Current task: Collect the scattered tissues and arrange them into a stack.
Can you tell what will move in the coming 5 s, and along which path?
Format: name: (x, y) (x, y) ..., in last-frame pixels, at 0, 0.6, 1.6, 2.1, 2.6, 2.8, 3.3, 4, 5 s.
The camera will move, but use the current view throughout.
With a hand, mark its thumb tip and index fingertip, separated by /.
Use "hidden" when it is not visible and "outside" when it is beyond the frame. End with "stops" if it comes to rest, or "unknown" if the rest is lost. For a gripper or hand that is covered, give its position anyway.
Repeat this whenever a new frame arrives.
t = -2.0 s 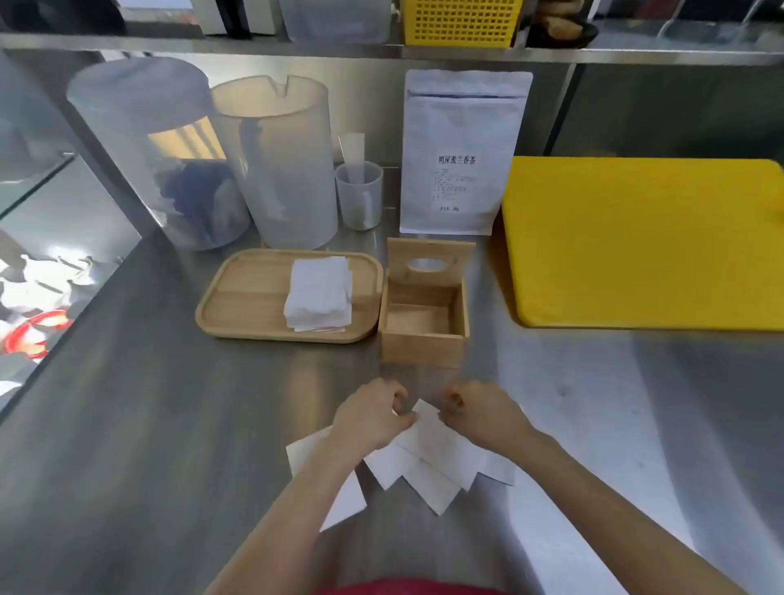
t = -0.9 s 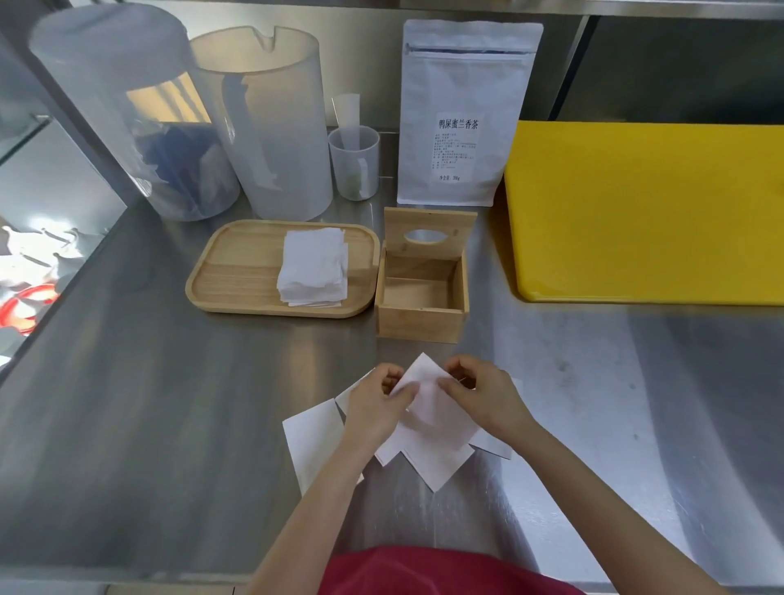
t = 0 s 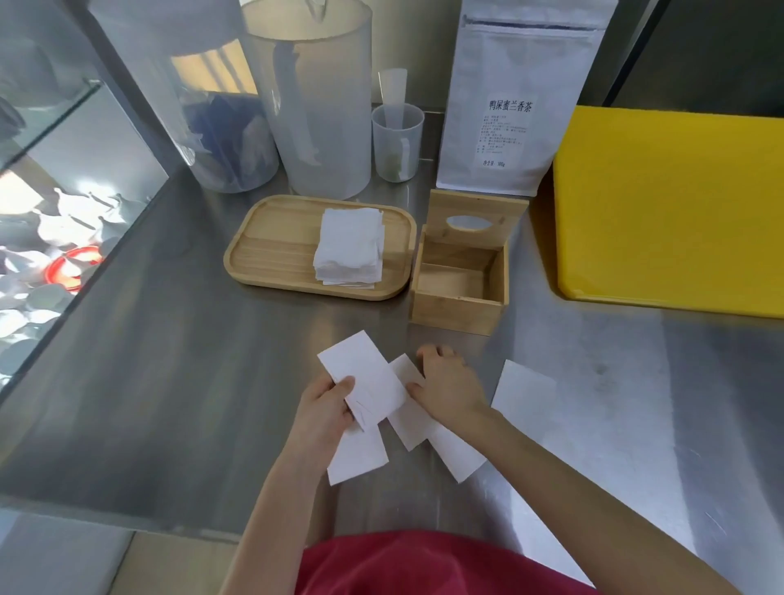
white folded tissue (base of thin stack): (363, 379) (352, 372) (413, 388) (421, 389) (396, 387) (386, 386) (385, 389) (421, 395) (422, 391)
white folded tissue: (409, 402) (422, 369) (432, 380) (429, 389) hidden hidden hidden hidden hidden
white folded tissue: (458, 447) (458, 447) (458, 447) (458, 447) (458, 447) (456, 431) (455, 398) (431, 396) hidden
left hand: (351, 380)/(364, 372) (344, 372)/(351, 370) (408, 371)/(425, 371) (408, 381)/(423, 372) (376, 375)/(389, 370) (368, 376)/(380, 368) (368, 374)/(378, 371) (396, 362)/(421, 370) (407, 376)/(417, 365)
right hand: (408, 377)/(418, 351) (433, 353)/(436, 340) (435, 354)/(436, 348) (431, 361)/(433, 356) (447, 372)/(447, 366) (442, 401)/(454, 380) (453, 370)/(462, 371) (431, 359)/(431, 355) (519, 382)/(528, 362)

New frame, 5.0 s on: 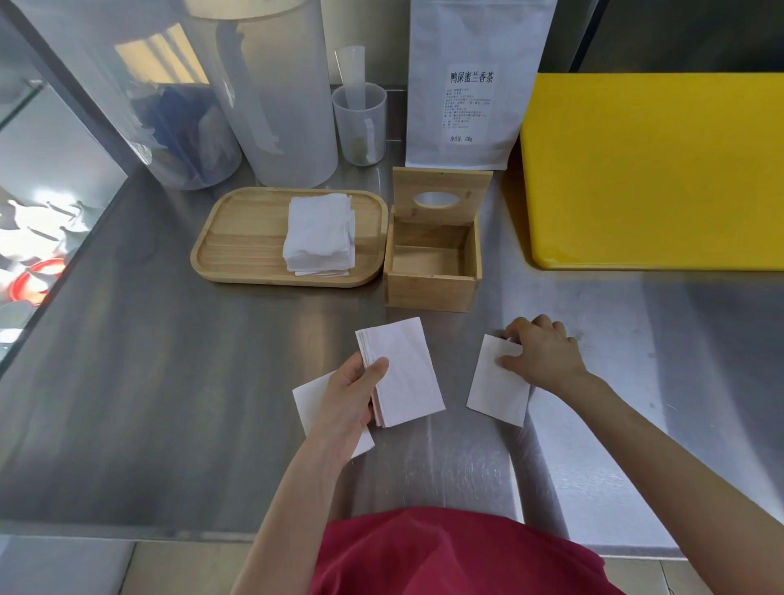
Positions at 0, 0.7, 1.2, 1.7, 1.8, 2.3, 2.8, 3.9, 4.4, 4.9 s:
white folded tissue (base of thin stack): (401, 372) (393, 373) (386, 369) (365, 366) (363, 367) (391, 377) (385, 380) (275, 394) (320, 383) (384, 377)
white folded tissue: (501, 380) (478, 362) (441, 360) (392, 386) (390, 387) (385, 379) (370, 382) hidden hidden hidden
white folded tissue: (321, 410) (321, 410) (321, 410) (321, 410) (321, 410) (321, 410) (321, 410) (319, 433) (371, 373) (386, 372)
left hand: (386, 359)/(394, 347) (377, 356)/(389, 349) (366, 356)/(383, 349) (356, 355)/(372, 347) (360, 355)/(377, 348) (369, 354)/(391, 352) (374, 365)/(385, 353) (261, 385)/(269, 371) (305, 373)/(314, 355) (368, 358)/(384, 340)
right hand: (499, 355)/(508, 335) (481, 333)/(489, 323) (429, 322)/(422, 334) (390, 337)/(387, 359) (387, 344)/(387, 361) (384, 338)/(374, 328) (369, 339)/(361, 329) (342, 382)/(340, 370) (400, 337)/(395, 317) (406, 335)/(405, 324)

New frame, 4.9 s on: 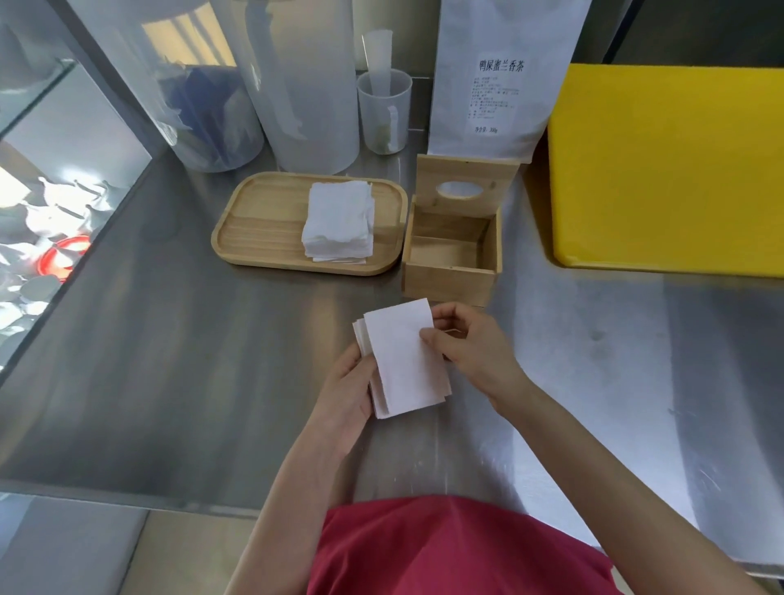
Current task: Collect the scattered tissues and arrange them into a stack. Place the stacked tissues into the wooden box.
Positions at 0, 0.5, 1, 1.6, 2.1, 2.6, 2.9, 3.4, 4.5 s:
white folded tissue (base of thin stack): (398, 366) (408, 365) (410, 367) (400, 346) (426, 354) (428, 350) (432, 343) (449, 283) (450, 246)
left hand: (383, 346)/(399, 328) (391, 346)/(407, 336) (396, 351)/(410, 337) (394, 335)/(404, 319) (394, 336)/(403, 328) (401, 332)/(408, 321) (403, 320)/(410, 315) (414, 259)/(408, 258) (425, 234)/(419, 224)
right hand: (422, 325)/(422, 313) (419, 334)/(426, 321) (417, 339)/(429, 326) (416, 347)/(414, 341) (439, 339)/(442, 318) (453, 326)/(450, 320) (459, 321)/(456, 314) (483, 261)/(483, 255) (475, 239)/(470, 233)

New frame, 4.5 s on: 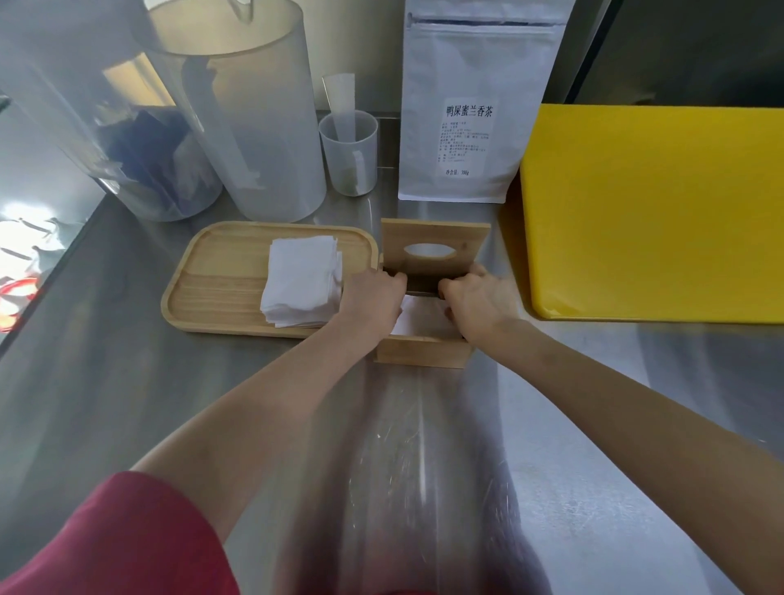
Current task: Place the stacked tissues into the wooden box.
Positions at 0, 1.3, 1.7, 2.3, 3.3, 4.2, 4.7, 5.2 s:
white folded tissue (base of thin stack): (423, 318) (401, 325) (401, 325) (401, 325) (401, 325) (401, 325) (401, 325) hidden
thick stack of white tissues: (303, 281) (303, 281) (303, 281) (305, 281) (293, 286) (343, 335) (361, 328) (392, 331)
left hand: (396, 296)/(390, 283) (328, 265)/(335, 252) (273, 268)/(263, 249) (290, 265)/(284, 286) (283, 276)/(302, 279) (351, 335)/(365, 315) (363, 330)/(368, 303) (354, 336)/(367, 308)
right hand: (450, 301)/(445, 293) (391, 284)/(385, 263) (327, 262)/(348, 241) (307, 266)/(333, 273) (292, 293)/(295, 281) (356, 328)/(370, 290) (386, 343)/(376, 337) (422, 339)/(414, 324)

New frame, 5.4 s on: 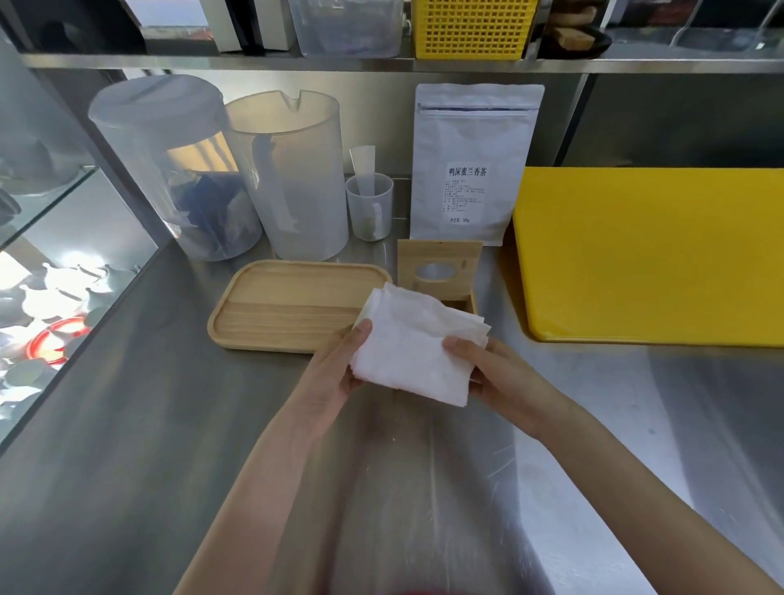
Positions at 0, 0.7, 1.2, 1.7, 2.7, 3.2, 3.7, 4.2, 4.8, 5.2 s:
thick stack of white tissues: (419, 343) (422, 350) (444, 308) (440, 308) (437, 312) stops
left hand: (371, 323)/(394, 320) (403, 340)/(394, 330) (426, 301)/(406, 300) (414, 302)/(397, 302) (414, 303)/(402, 287) (419, 322)/(415, 302) (420, 334)/(417, 314) (408, 337)/(406, 316) (414, 338)/(413, 314) (398, 266)/(391, 253)
right hand: (444, 335)/(439, 327) (446, 341)/(449, 331) (469, 304)/(469, 304) (462, 306)/(470, 307) (459, 297)/(476, 280) (454, 323)/(448, 296) (452, 327)/(445, 301) (453, 338)/(445, 304) (454, 340)/(448, 306) (481, 270)/(478, 243)

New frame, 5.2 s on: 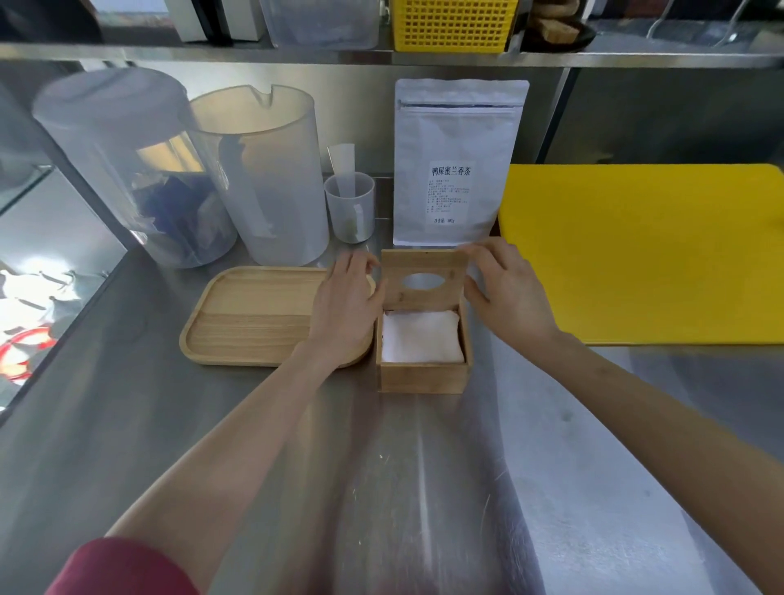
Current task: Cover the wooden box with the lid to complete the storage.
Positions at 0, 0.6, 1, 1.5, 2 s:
wooden lid with oval hole: (424, 278) (423, 285) (423, 312) (423, 328) (422, 328)
left hand: (381, 276)/(374, 262) (390, 266)/(389, 260) (393, 325)/(398, 306) (390, 360)/(399, 341) (383, 360)/(394, 340)
right hand: (468, 280)/(464, 251) (472, 268)/(460, 259) (468, 325)/(457, 312) (464, 358)/(447, 339) (462, 364)/(445, 341)

